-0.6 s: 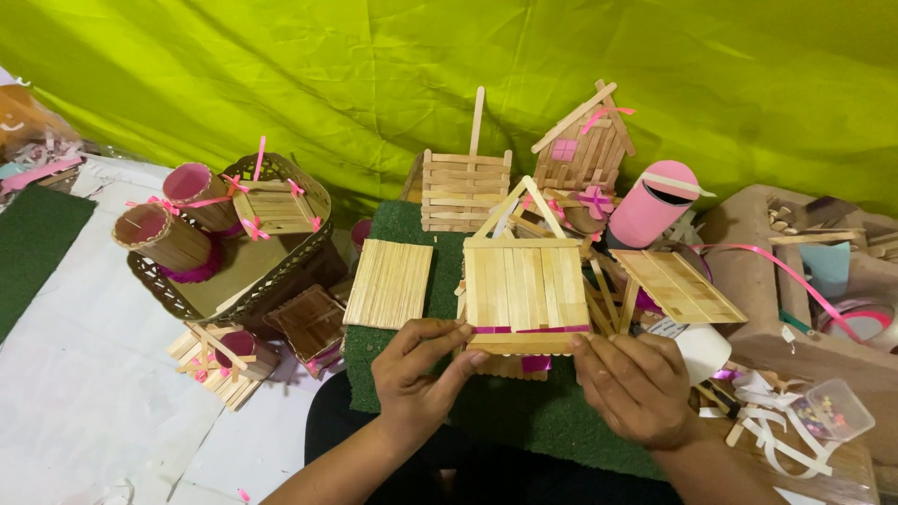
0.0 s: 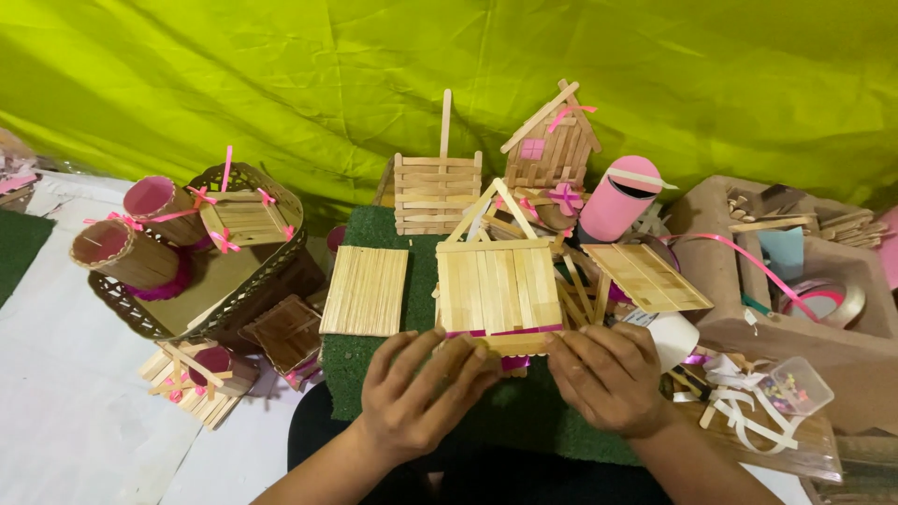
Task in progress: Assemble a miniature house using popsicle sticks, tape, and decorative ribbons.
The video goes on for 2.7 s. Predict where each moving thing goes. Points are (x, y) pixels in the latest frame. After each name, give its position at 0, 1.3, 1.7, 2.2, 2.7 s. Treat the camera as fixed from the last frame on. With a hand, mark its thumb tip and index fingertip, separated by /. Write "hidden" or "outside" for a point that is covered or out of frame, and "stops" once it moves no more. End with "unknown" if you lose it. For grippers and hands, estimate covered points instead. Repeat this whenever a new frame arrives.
left hand: (491, 370)/(477, 354) (507, 352)/(506, 346) (505, 346)/(504, 347) (501, 347)/(499, 345) (498, 348)/(496, 350)
right hand: (549, 346)/(550, 337) (533, 354)/(545, 340) (550, 356)/(586, 328) (599, 352)/(594, 336) (592, 362)/(589, 337)

